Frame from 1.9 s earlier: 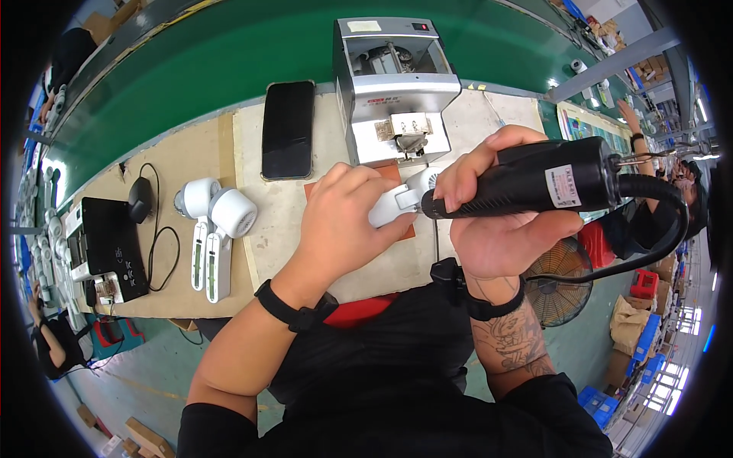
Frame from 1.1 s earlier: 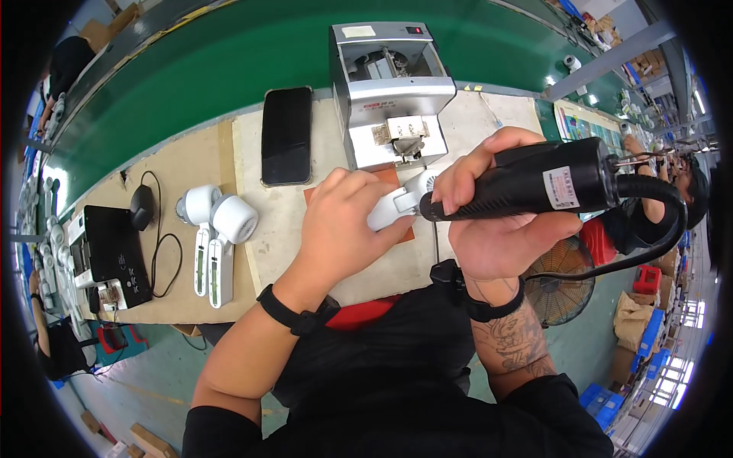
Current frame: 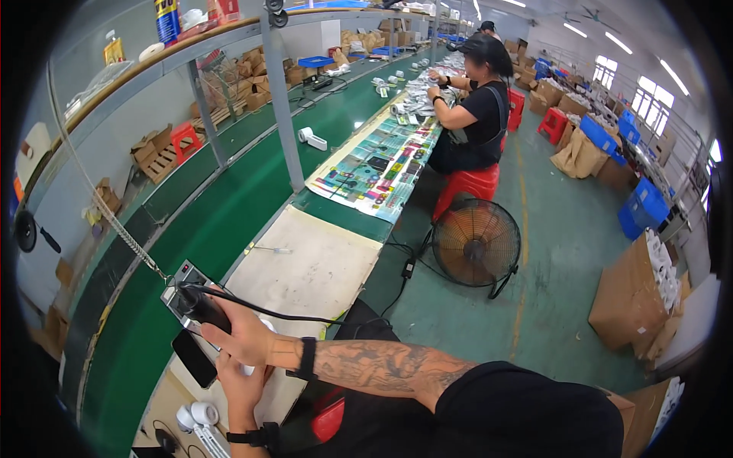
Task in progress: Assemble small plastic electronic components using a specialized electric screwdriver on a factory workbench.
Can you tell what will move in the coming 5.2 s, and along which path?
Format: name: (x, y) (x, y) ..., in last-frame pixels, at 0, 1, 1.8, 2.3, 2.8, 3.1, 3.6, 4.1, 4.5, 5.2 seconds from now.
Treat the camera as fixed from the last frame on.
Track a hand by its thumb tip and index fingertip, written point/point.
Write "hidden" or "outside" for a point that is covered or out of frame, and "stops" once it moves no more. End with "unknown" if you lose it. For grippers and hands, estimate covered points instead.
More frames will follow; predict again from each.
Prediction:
black electric screwdriver: (206, 310) (335, 327) (205, 369) (226, 357) (231, 357) (327, 356) (315, 323) (315, 325) (307, 333) (315, 329)
white handheld fan: (247, 366) (143, 326) (126, 372) stops
white handheld fan: (211, 432) (211, 432) (211, 432) (211, 432) (211, 432) (211, 432) (211, 432) (211, 424) (224, 424) (219, 415)
left hand: (266, 364)/(247, 353) (155, 349)/(145, 340) (240, 376)/(228, 366) (249, 369)/(236, 369) (260, 368)/(245, 366) (348, 387)/(326, 370) (211, 437)/(196, 439) (219, 435)/(204, 431) (232, 431)/(218, 429) (228, 420)/(218, 418)
right hand: (206, 336)/(201, 302) (316, 351)/(313, 324) (369, 452)/(348, 439) unknown

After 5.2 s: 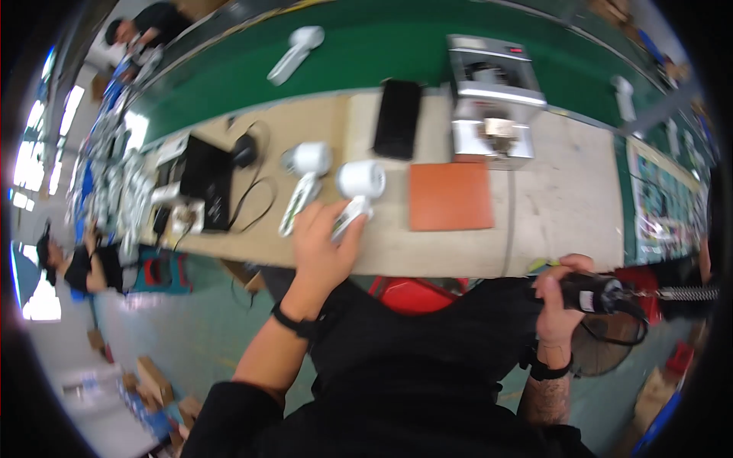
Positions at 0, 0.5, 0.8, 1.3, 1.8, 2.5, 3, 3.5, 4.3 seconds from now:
black electric screwdriver: (586, 293) (568, 310) (557, 314) (511, 355) (706, 246) (585, 85) (563, 94) (618, 128) (575, 138)
white handheld fan: (357, 200) (512, 216) (513, 202) (511, 208) (507, 205) (495, 185) (476, 194) (489, 190) (487, 189)
left hand: (369, 223)/(359, 210) (494, 220)/(491, 210) (490, 202)/(491, 186) (488, 214)/(490, 191) (486, 221)/(485, 194) (486, 208)/(489, 178) (480, 212)/(484, 185) (482, 209)/(486, 180) (483, 209)/(485, 179)
right hand: (551, 280)/(568, 262) (554, 314)/(565, 303) (536, 328)/(549, 312) (497, 377)/(516, 330) (702, 270)/(698, 207) (636, 112)/(563, 64) (554, 107)/(539, 82) (655, 158)/(582, 105) (635, 174)/(561, 112)

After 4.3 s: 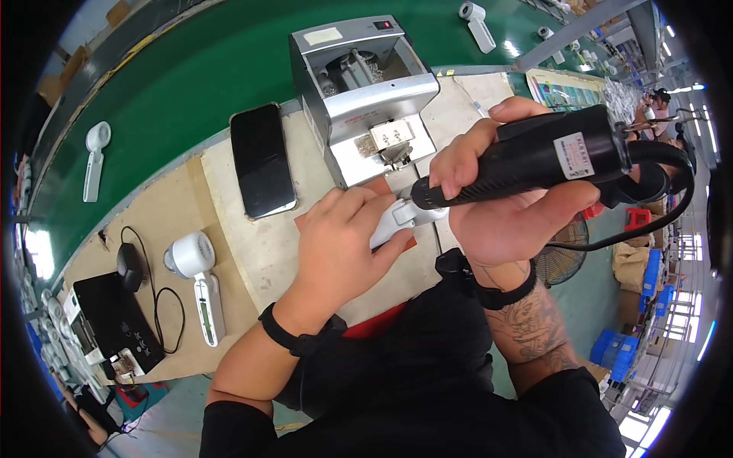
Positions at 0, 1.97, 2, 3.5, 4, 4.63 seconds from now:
black electric screwdriver: (527, 157) (534, 182) (533, 184) (618, 260) (600, 275) (585, 279)
white handheld fan: (403, 215) (394, 214) (396, 213) (158, 147) (165, 106) (123, 140)
white handheld fan: (202, 282) (202, 282) (202, 282) (202, 282) (202, 282) (246, 281)
left hand: (404, 237)/(395, 203) (403, 238)/(393, 204) (403, 238)/(393, 203) (173, 165)/(160, 133) (168, 148)/(155, 157) (264, 301)/(246, 301)
right hand: (618, 208)/(492, 110) (634, 234)/(517, 121) (632, 234)/(518, 125) (654, 288)/(627, 229) (616, 290)/(595, 243) (607, 297)/(583, 244)

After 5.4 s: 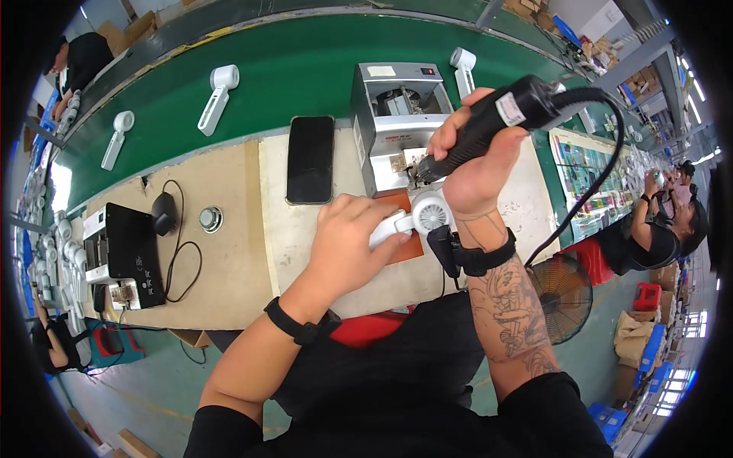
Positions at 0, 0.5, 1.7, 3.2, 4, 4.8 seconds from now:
black electric screwdriver: (487, 126) (510, 136) (503, 158) (517, 157) (505, 188) (547, 332)
white handheld fan: (409, 221) (417, 222) (414, 223) (411, 223) (410, 227) (300, 160)
left hand: (404, 239)/(401, 217) (409, 236)/(406, 214) (416, 235)/(416, 210) (416, 243)/(408, 215) (420, 245)/(415, 220) (301, 197)/(297, 180)
right hand: (539, 137)/(467, 99) (576, 158)/(485, 106) (533, 182)/(464, 140) (564, 177)/(480, 130) (511, 214)/(470, 178) (524, 369)/(544, 312)

